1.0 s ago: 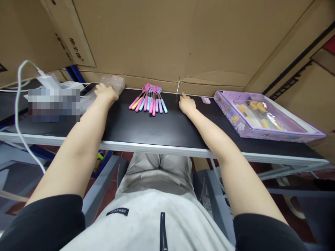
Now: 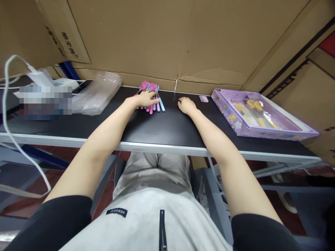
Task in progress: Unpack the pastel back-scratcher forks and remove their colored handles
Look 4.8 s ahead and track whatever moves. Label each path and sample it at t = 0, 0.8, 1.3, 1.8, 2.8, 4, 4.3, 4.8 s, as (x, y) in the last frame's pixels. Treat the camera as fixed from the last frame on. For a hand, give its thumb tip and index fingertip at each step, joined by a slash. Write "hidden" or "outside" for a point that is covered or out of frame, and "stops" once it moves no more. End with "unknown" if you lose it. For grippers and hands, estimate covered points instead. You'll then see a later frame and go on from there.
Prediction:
clear plastic sleeve: hidden hidden hidden hidden (191, 91) (187, 91) (200, 88) (203, 88)
yellow back-scratcher fork: hidden hidden hidden hidden (188, 92) (182, 91) (180, 87) (145, 73)
small purple label card: hidden hidden hidden hidden (220, 89) (208, 84) (226, 85) (233, 87)
left hand: (158, 101)/(155, 95) (156, 102)/(155, 99) (155, 102)/(155, 99) (156, 102)/(156, 100) (170, 102)/(170, 101) (166, 94)/(164, 94) (162, 88)/(160, 87) (151, 75)/(147, 72)
right hand: (180, 102)/(179, 102) (205, 87)/(203, 85) (229, 105)/(232, 105) unknown

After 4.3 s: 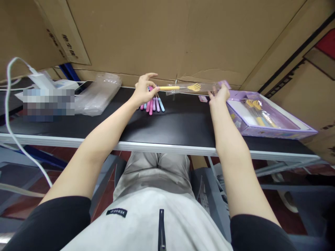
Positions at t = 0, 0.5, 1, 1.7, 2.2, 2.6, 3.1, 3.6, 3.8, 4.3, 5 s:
clear plastic sleeve: (199, 89) (202, 88) (202, 89) (199, 89) (185, 93) (170, 117) (159, 126) (146, 124) (144, 124) (142, 124) (146, 124)
yellow back-scratcher fork: (179, 88) (144, 74) (145, 80) (148, 89) (148, 91) (148, 86) stops
small purple label card: (225, 85) (232, 86) (230, 86) (225, 84) (210, 79) (171, 89) (165, 93) (168, 94) (166, 94) (165, 96) (166, 94)
left hand: (161, 89)/(159, 88) (151, 75)/(146, 73) (150, 80)/(149, 81) (150, 101)/(149, 99) (151, 101)/(147, 103) (164, 92)/(161, 94) (162, 96)/(160, 98) (163, 96)/(161, 99) (161, 96)/(160, 100) (158, 97)/(158, 100) (160, 96)/(160, 98)
right hand: (221, 84)/(220, 80) (223, 86)/(228, 83) (221, 86)/(228, 84) (216, 85)/(221, 77) (202, 81)/(203, 75) (171, 92)/(171, 88) (165, 95)/(165, 91) (171, 92)/(174, 93) (171, 94)/(173, 95) stops

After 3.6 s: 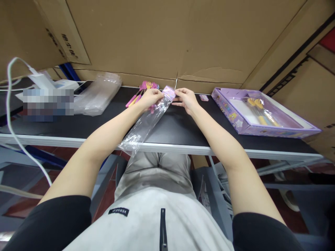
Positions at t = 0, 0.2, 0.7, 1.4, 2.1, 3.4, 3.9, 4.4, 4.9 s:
clear plastic sleeve: (147, 123) (144, 124) (143, 123) (147, 124) (144, 122) (143, 113) (144, 113) (144, 112) (142, 111)
small purple label card: (169, 93) (167, 94) (165, 95) (167, 93) (173, 84) (203, 97) stops
left hand: (164, 95)/(162, 99) (162, 95)/(160, 99) (159, 96)/(159, 99) (161, 95)/(161, 98) (157, 93)/(156, 96) (149, 89)/(146, 89) (149, 89)/(147, 90) (149, 87)/(147, 90) (150, 86)/(148, 89)
right hand: (172, 91)/(175, 92) (172, 93)/(173, 94) (171, 95)/(172, 96) (173, 95)/(172, 94) (178, 89)/(179, 89) (202, 97)/(212, 93) (200, 99)/(210, 95) (202, 99)/(208, 95) (187, 89)/(192, 78)

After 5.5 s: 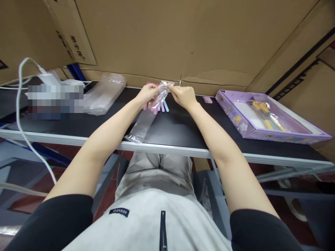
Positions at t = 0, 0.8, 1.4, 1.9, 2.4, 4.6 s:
clear plastic sleeve: (148, 114) (168, 87) (119, 59) (106, 94) (106, 94) hidden
left hand: (161, 87)/(159, 91) (165, 102)/(169, 86) (128, 77)/(116, 59) (119, 96)/(95, 83) (116, 95)/(105, 86) (163, 98)/(158, 104)
right hand: (172, 90)/(168, 85) (185, 90)/(190, 79) (183, 105)/(182, 103) (183, 105)/(182, 103) (183, 105)/(182, 102) (254, 115)/(263, 111)

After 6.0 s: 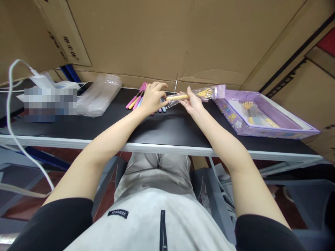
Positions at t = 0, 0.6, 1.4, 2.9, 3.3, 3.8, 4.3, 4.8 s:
clear plastic sleeve: (195, 95) (187, 94) (202, 89) (194, 93) (179, 105) (178, 124) (164, 128) (146, 126)
yellow back-scratcher fork: (189, 96) (183, 93) (162, 82) hidden (149, 93) (150, 87) stops
small purple label card: (220, 91) (212, 91) (232, 90) (222, 81) (197, 79) (175, 91) (169, 95) (169, 97)
left hand: (169, 101)/(166, 101) (162, 97)/(162, 96) (151, 80)/(148, 78) unknown
right hand: (189, 81)/(185, 89) (204, 80)/(194, 84) (223, 92)/(221, 85) (212, 77)/(207, 77) (192, 78)/(193, 83) (171, 93)/(180, 93) (170, 93)/(171, 91) (170, 93)/(176, 96)

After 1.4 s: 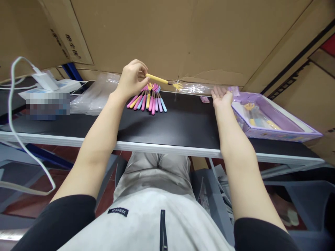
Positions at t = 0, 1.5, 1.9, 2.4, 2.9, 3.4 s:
clear plastic sleeve: (204, 89) (196, 94) (180, 105) (178, 124) (165, 128) (147, 126)
yellow back-scratcher fork: (164, 82) hidden (150, 93) (151, 87) stops
small purple label card: (234, 91) (224, 81) (198, 79) (176, 91) (170, 95) (170, 97)
right hand: (225, 93)/(223, 86) (214, 78)/(209, 78) (194, 78)/(195, 83) (173, 93)/(182, 93) (171, 93)/(173, 91) (172, 93)/(177, 96)

